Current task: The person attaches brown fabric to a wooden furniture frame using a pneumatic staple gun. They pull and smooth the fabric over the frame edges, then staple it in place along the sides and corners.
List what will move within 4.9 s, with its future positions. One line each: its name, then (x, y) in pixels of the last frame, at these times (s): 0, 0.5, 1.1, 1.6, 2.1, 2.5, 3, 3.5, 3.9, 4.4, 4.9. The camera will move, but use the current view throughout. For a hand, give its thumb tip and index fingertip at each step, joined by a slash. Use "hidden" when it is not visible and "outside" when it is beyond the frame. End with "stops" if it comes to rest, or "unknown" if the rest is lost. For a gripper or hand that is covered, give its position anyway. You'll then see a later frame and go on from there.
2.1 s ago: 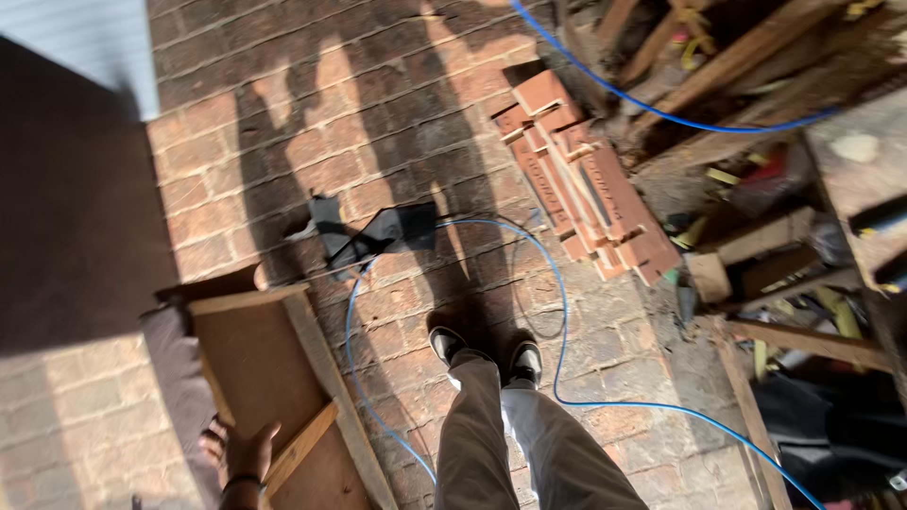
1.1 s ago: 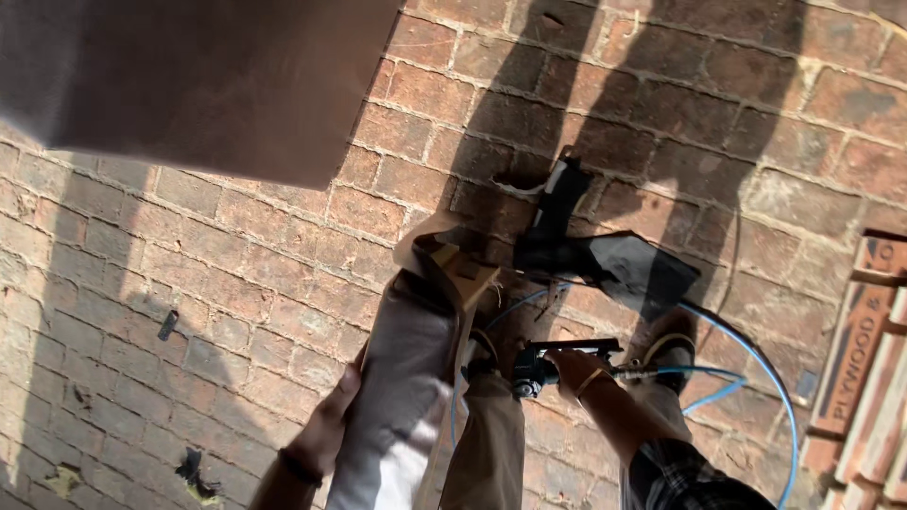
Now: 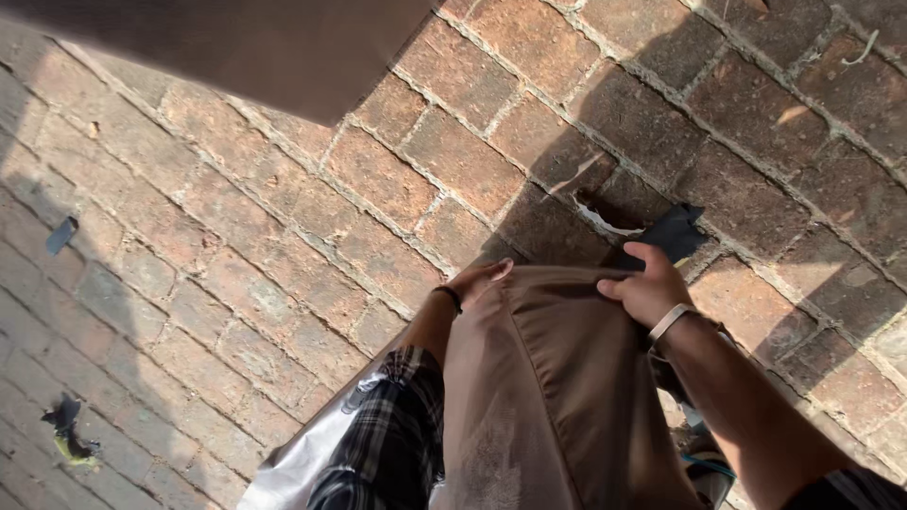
wooden furniture frame: (531, 404) (545, 362) (501, 366) (401, 361) (411, 356) (402, 360) (376, 356) (373, 360) (404, 361) (458, 360) (483, 451)
brown fabric cover: (531, 397) (546, 349) (496, 352) (364, 310) (383, 310) (362, 309) (349, 304) (353, 303) (390, 281) (453, 329) (469, 434)
blue pneumatic staple gun: (640, 376) (640, 376) (640, 376) (562, 319) (540, 326) (549, 330) (489, 325) (484, 327) (526, 336) (645, 415) (659, 446)
blue air hose: (757, 415) (757, 415) (757, 415) (697, 362) (681, 354) (619, 407) (584, 396) (582, 395) (614, 394) (836, 481) outside
left hand: (508, 272)/(498, 267) (510, 240)/(498, 237) (546, 298)/(519, 275) (470, 286)/(472, 271) (461, 288)/(473, 267) (456, 277)/(464, 258) (446, 271)/(455, 245) (452, 274)/(463, 255) (505, 231)/(494, 191) (461, 242)/(467, 264) (533, 387)/(518, 335)
right hand: (605, 283)/(628, 249) (579, 288)/(594, 266) (563, 276)/(577, 266) (532, 324)/(541, 295) (522, 343)/(511, 311) (508, 319)/(507, 315) (464, 313)/(447, 294) (463, 313)/(448, 300) (491, 302)/(476, 296) (546, 311)/(526, 315) (539, 331)/(533, 322)

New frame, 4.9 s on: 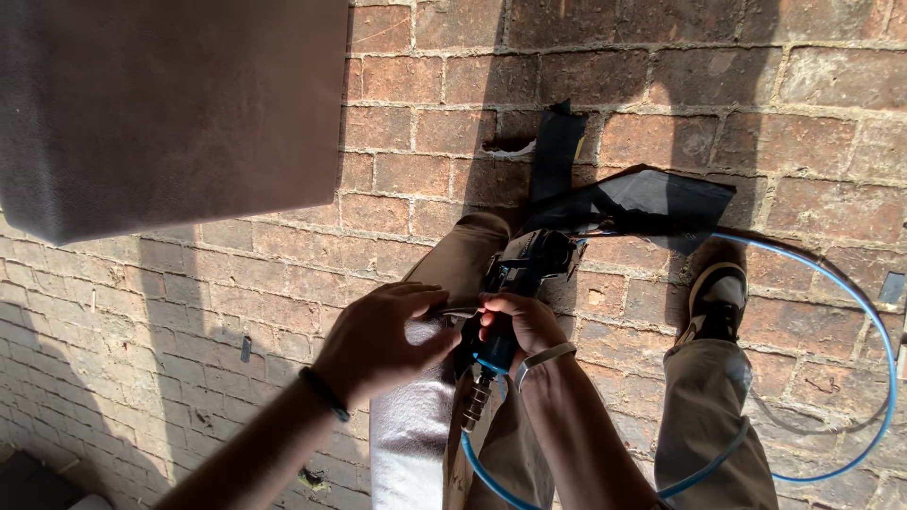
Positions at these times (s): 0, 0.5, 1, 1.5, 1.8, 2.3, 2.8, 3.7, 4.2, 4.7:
wooden furniture frame: (437, 390) (443, 385) (444, 369) (471, 393) (474, 400) (473, 398) (463, 369) (442, 347) (438, 350) (461, 338)
brown fabric cover: (418, 375) (436, 306) (458, 285) (453, 285) (459, 276) (457, 275) (448, 347) (398, 346) (393, 356) (398, 349)
blue pneumatic staple gun: (513, 297) (506, 307) (521, 310) (554, 359) (548, 336) (548, 334) (540, 312) (505, 345) (488, 330) (501, 376)
blue air hose: (889, 361) (904, 371) outside outside outside outside outside outside outside outside
left hand: (449, 316)/(440, 292) (468, 314)/(469, 310) (480, 311)/(452, 295) (478, 325)/(459, 297) (478, 321)/(461, 299) (478, 321)/(461, 301) (447, 258)/(464, 276) (449, 285)/(448, 280) (454, 281)/(442, 271) (450, 309)/(461, 265)
right hand: (487, 301)/(484, 298) (481, 304)/(487, 307) (478, 324)/(492, 315) (548, 387)/(544, 353) (547, 379)/(542, 358) (553, 379)/(552, 369) (521, 295)/(514, 299) (526, 325)/(509, 333) (503, 319)/(477, 314) (518, 367)/(484, 359)

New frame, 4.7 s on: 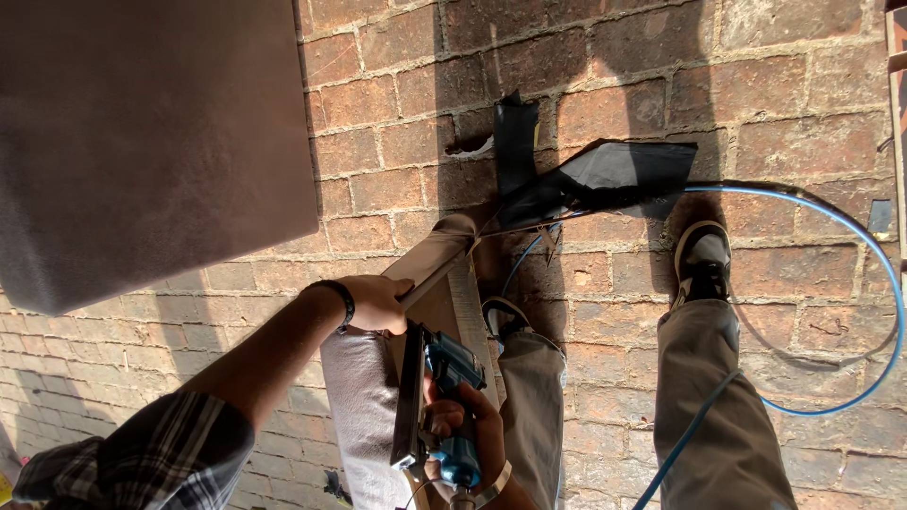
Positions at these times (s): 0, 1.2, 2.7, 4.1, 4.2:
wooden furniture frame: (425, 354) (398, 447) outside outside outside
brown fabric cover: (366, 368) (364, 430) outside outside outside
blue pneumatic staple gun: (442, 397) (487, 445) outside outside outside
blue air hose: (896, 297) (872, 423) outside outside outside
left hand: (395, 333)/(411, 285) (292, 404)/(312, 370) outside outside outside
right hand: (467, 384)/(432, 379) (494, 441)/(458, 428) outside outside outside

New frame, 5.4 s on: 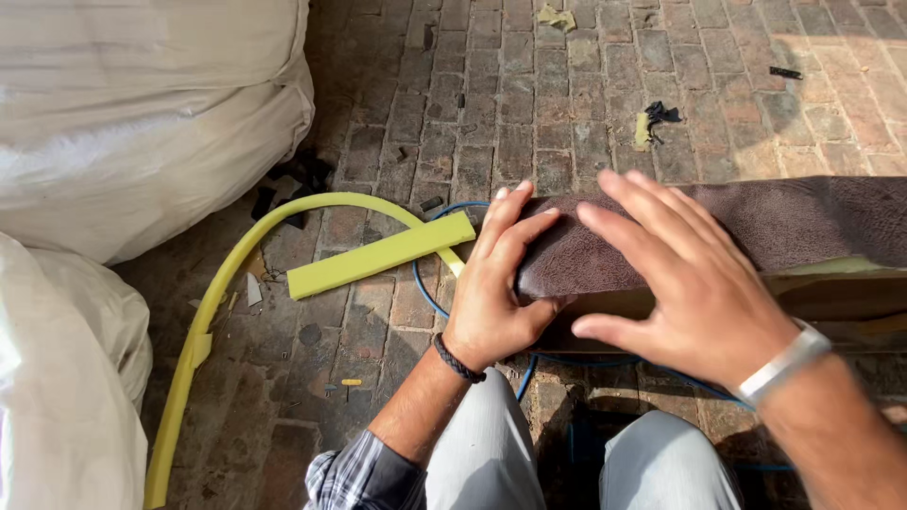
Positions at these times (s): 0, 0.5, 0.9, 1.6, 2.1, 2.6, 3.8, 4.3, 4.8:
wooden furniture frame: (723, 290) (656, 312) stops
brown fabric cover: (737, 229) (759, 227) (759, 173) (766, 196) (765, 228) (696, 225) (723, 207) (707, 198) (702, 211)
left hand: (552, 298)/(544, 212) (486, 236)/(482, 231) (520, 180)/(512, 162) (515, 202)/(502, 184) (481, 293)/(484, 272) (498, 314)/(499, 296) (523, 322)/(488, 324) (499, 263)/(485, 259) (517, 281)/(479, 280)
right hand: (587, 333)/(592, 225) (555, 302)/(563, 213) (550, 158)/(562, 150) (552, 208)/(548, 202) (561, 255)/(547, 251) (583, 287)/(558, 283) (538, 266)/(549, 258) (531, 262)/(540, 257) (539, 271)/(542, 270)

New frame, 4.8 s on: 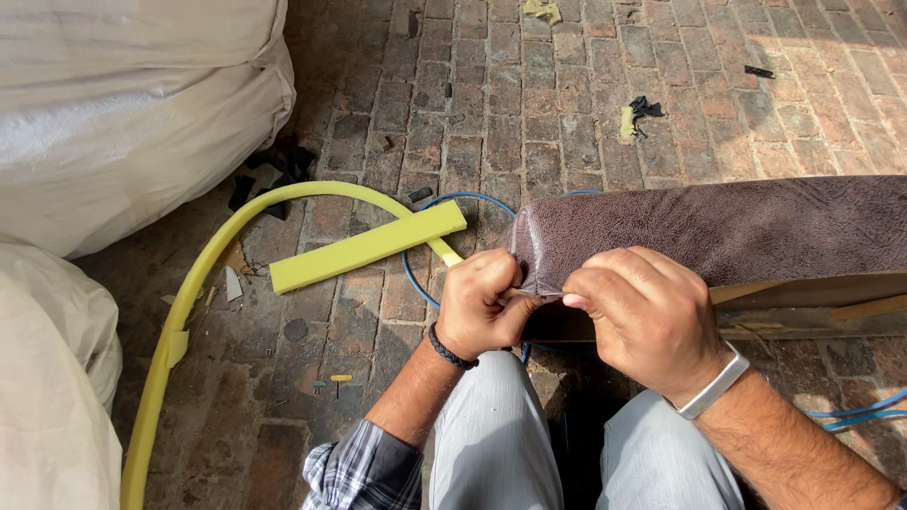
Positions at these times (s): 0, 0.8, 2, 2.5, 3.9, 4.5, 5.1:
wooden furniture frame: (730, 283) (730, 283) (700, 295) (725, 298) (686, 300) (626, 266) (694, 232)
brown fabric cover: (709, 231) (719, 223) (677, 203) (709, 197) (668, 201) (626, 215) (666, 190)
blue pneumatic staple gun: (587, 455) (587, 455) (565, 416) (555, 332) (560, 391) (580, 401) (580, 401)
blue air hose: (857, 415) (857, 415) (679, 390) (754, 415) (697, 383) (561, 227) (561, 227)
left hand: (538, 294)/(502, 292) (540, 278)/(515, 223) (526, 235)/(516, 194) (520, 227)/(498, 232) (492, 215)/(494, 232) (554, 225)/(545, 239) outside
right hand: (574, 286)/(580, 286) (563, 279)/(565, 277) (587, 445)/(594, 435) (560, 364)/(599, 312) (560, 422)/(560, 379) (687, 320)/(689, 301) (695, 175)/(692, 153)

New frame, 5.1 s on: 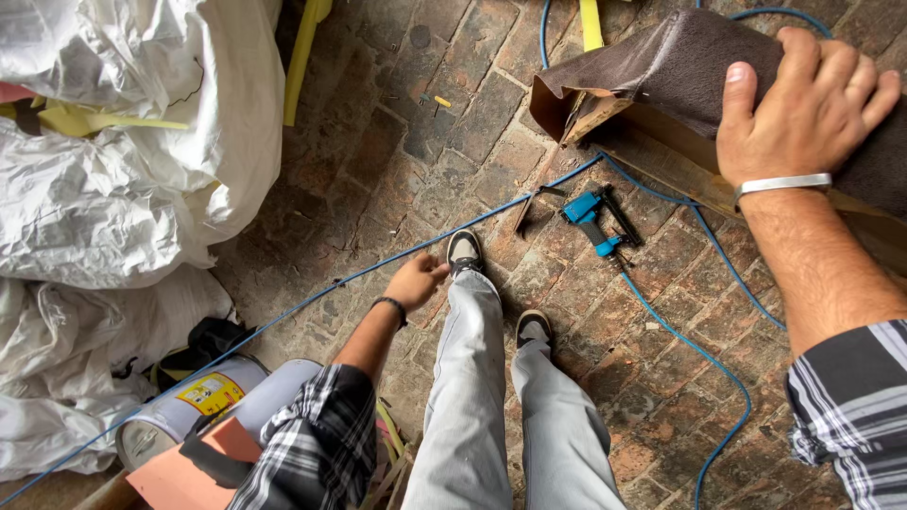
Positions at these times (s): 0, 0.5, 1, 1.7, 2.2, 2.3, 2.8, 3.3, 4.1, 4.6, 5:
wooden furniture frame: (723, 149) (878, 142) outside (775, 143) (634, 180) stops
brown fabric cover: (709, 92) outside outside (775, 60) (643, 162) (635, 157) (626, 164) (622, 191) (623, 181) (614, 168) (635, 162)
left hand: (443, 264)/(437, 269) (431, 271)/(416, 287) (576, 47)/(588, 89) (585, 71)/(580, 91) (563, 93)/(558, 96) (570, 94)/(572, 98) (560, 87)/(546, 92) (521, 156)/(512, 160) (542, 105)/(532, 103) (541, 117)/(533, 125) (549, 132)/(541, 144)
right hand: (748, 91)/(783, 57) (779, 1)/outside outside (667, 145)/(678, 115) (611, 101)/(601, 48) (607, 119)/(590, 61) (596, 98)/(598, 86) (591, 133)/(595, 121) (591, 121)/(594, 126) (589, 110)/(591, 102) (586, 101)/(591, 94)

